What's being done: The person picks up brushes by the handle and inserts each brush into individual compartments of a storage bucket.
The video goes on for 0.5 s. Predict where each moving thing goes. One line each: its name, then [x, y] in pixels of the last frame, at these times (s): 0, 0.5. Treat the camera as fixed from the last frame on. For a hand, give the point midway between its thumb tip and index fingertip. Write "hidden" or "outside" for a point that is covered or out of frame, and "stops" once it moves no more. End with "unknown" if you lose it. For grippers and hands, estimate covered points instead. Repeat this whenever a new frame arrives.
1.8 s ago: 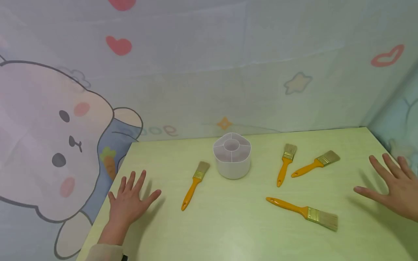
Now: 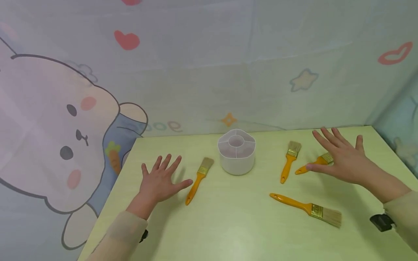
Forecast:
right hand: [303, 148] [286, 146]

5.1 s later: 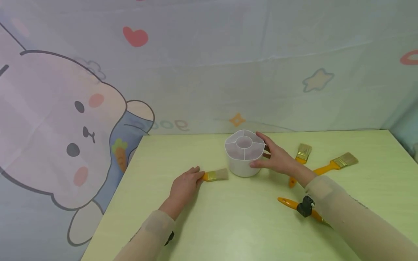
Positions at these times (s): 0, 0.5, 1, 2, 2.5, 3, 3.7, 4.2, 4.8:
orange-handled paintbrush: [206, 176] [207, 176] [208, 168] [211, 156] [217, 145] [227, 132] [238, 120] [242, 116] [244, 121]
left hand: [202, 175] [203, 174] [203, 167] [207, 156] [213, 146] [224, 134] [235, 123] [239, 119] [241, 124]

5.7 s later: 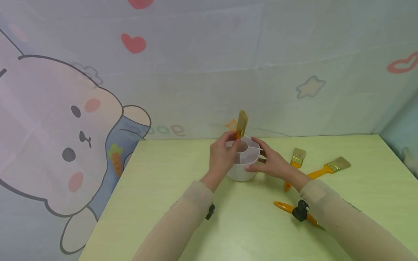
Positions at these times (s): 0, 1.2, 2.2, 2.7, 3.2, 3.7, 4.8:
orange-handled paintbrush: [239, 133] [243, 145] stops
left hand: [236, 136] [233, 143] [227, 139] [221, 142] [222, 147] [225, 150] [228, 152]
right hand: [246, 150] [246, 151] [246, 151] [247, 150] [254, 151] [271, 155] [291, 163]

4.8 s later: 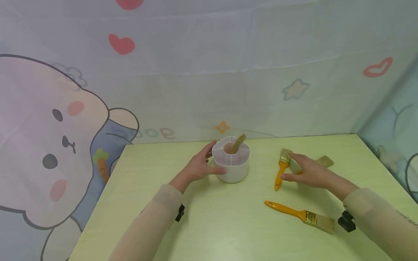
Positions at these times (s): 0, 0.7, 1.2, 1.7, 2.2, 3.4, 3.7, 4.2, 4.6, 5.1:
orange-handled paintbrush: [282, 167] [282, 167] [280, 169] [279, 168] [274, 168] [271, 168] [268, 175] [269, 176] [270, 172] [276, 165]
orange-handled paintbrush: [323, 163] [323, 163] [323, 163] [323, 163] [323, 163] [313, 165] [313, 171] [314, 171] [323, 171] [323, 171]
right hand: [279, 163] [280, 167] [277, 167] [275, 167] [271, 168] [270, 168] [270, 172] [271, 171] [273, 168] [277, 162]

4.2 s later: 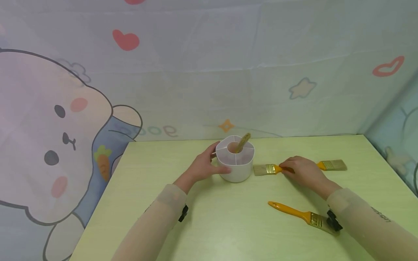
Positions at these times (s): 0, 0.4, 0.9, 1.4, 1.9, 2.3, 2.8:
orange-handled paintbrush: [278, 169] [279, 166] [284, 157] [287, 150] [287, 144] [284, 137] [274, 129]
orange-handled paintbrush: [321, 165] [330, 165] stops
right hand: [275, 167] [277, 165] [282, 159] [285, 152] [283, 147] [278, 141] [268, 133]

